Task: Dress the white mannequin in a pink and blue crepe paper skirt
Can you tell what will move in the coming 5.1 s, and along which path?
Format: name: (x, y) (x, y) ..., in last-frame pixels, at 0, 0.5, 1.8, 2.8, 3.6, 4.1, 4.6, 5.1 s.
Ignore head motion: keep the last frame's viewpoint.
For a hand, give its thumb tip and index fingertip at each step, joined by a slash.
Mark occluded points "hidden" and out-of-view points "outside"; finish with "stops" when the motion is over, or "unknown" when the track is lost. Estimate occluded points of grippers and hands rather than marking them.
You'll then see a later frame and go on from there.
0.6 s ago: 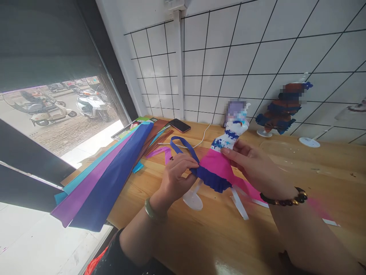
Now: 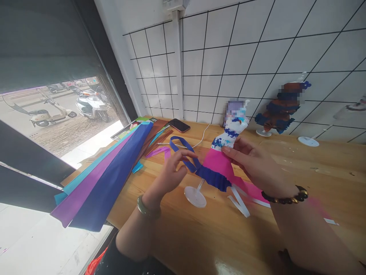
small white mannequin with blue ruffle: (222, 149) (202, 158) (197, 153) stops
pink crepe paper strip: (221, 166) (207, 176) (203, 173) (202, 169) (203, 168) (203, 169) (203, 172) (205, 173)
left hand: (189, 167)/(197, 158) (196, 164)/(195, 151) (191, 161)/(190, 147) (195, 161)/(190, 148) (197, 161)/(189, 148) stops
right hand: (222, 147)/(221, 147) (203, 159)/(199, 155) (199, 166)/(199, 170) (200, 164)/(200, 166) (199, 164)/(205, 168) (203, 163)/(199, 164) stops

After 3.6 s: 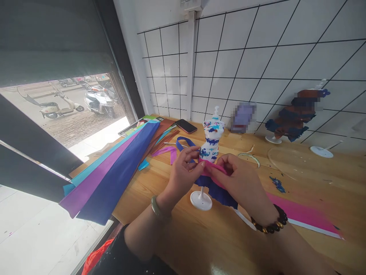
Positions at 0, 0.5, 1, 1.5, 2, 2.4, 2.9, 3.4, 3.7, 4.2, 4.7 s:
pink crepe paper strip: (213, 171) (212, 172) (213, 174) (215, 177) (215, 178) (216, 178) (216, 179) (215, 178) stops
right hand: (209, 167)/(215, 171) (213, 166)/(208, 167) (212, 166)/(207, 165) (213, 167)/(209, 167) (214, 167)/(207, 168) (215, 167)/(211, 168) (213, 169)/(206, 169) (214, 168)/(211, 166) (213, 166)/(211, 165) (213, 165)/(212, 163) (211, 168)/(209, 166)

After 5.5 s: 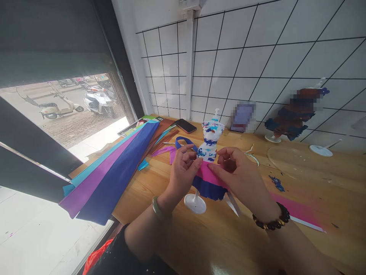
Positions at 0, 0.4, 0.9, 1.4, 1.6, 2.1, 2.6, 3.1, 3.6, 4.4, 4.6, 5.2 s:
small white mannequin with blue ruffle: (206, 156) (209, 157) (209, 157) (203, 156) (203, 156) (202, 155) (203, 156) (204, 155) (204, 155) (209, 161) (213, 161) (223, 151)
pink crepe paper strip: (211, 174) (210, 175) (210, 178) (210, 174) (209, 174) (209, 174) (210, 175) (210, 174) (211, 174) (213, 179) (217, 176) (224, 168)
left hand: (202, 160)/(193, 148) (201, 158)/(195, 147) (207, 163)/(195, 147) (202, 159)/(192, 145) (201, 159)/(191, 145) (201, 159)/(191, 145) (202, 159)/(191, 144) (201, 159)/(191, 144) (202, 160)/(192, 143) (207, 162)/(194, 144) (198, 156)/(192, 141) (209, 173)/(209, 167)
right hand: (212, 164)/(215, 157) (209, 163)/(214, 148) (209, 165)/(210, 153) (213, 166)/(214, 175) (213, 167)/(210, 171) (214, 166)/(213, 171) (211, 167)/(210, 173) (213, 165)/(210, 169) (213, 163)/(210, 168) (210, 165)/(214, 146) (213, 162)/(221, 142) (223, 153)/(236, 138)

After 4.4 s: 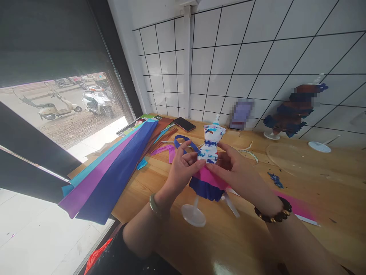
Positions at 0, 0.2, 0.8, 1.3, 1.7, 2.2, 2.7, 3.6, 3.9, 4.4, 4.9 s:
small white mannequin with blue ruffle: (208, 159) (211, 158) (222, 149) (223, 148) (223, 147) (226, 146) (211, 154) (210, 156) (208, 158) (208, 159) (206, 160)
pink crepe paper strip: (212, 177) (216, 174) (223, 165) (223, 165) (224, 164) (226, 162) (215, 172) (215, 174) (213, 175) (213, 176) (212, 179)
left hand: (206, 160)/(192, 142) (197, 155)/(190, 139) (208, 171)/(207, 165) (199, 167)/(200, 164) (196, 168)/(201, 164) (194, 159)/(195, 149) (209, 169)/(204, 149) (205, 163)/(203, 151) (206, 164)/(199, 145) (202, 161)/(198, 143) (209, 168)/(206, 149)
right hand: (208, 163)/(212, 144) (212, 160)/(220, 140) (221, 150)/(234, 135) (222, 150)/(235, 134) (222, 149)/(236, 134) (226, 148)/(238, 130) (211, 158)/(221, 137) (212, 159)/(220, 137) (211, 161)/(219, 137) stops

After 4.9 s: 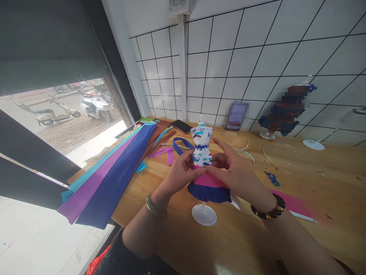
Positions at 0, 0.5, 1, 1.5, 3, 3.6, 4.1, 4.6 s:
small white mannequin with blue ruffle: (202, 161) (201, 161) (200, 161) (199, 161) (201, 161) (199, 161) (197, 160) (195, 161)
right hand: (207, 164)/(213, 139) (212, 158)/(205, 148) (208, 166)/(214, 181) (208, 169)/(208, 177) (209, 165)/(211, 170) (208, 166)/(209, 171) (208, 168)/(210, 172) (207, 174)/(216, 184)

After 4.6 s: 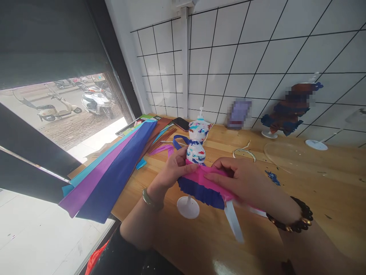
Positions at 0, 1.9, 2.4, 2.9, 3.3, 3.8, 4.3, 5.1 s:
small white mannequin with blue ruffle: (195, 158) hidden hidden (196, 174) (200, 174) (202, 172) (192, 163) (191, 161)
pink crepe paper strip: (209, 179) (196, 190) (192, 196) (215, 203) (217, 205) (216, 203) (210, 199) (207, 191)
right hand: (207, 172)/(216, 181) (199, 178)/(204, 196) (193, 185)/(196, 194) (207, 159)/(205, 166) (209, 159)/(205, 164) (206, 157)/(206, 160) unknown

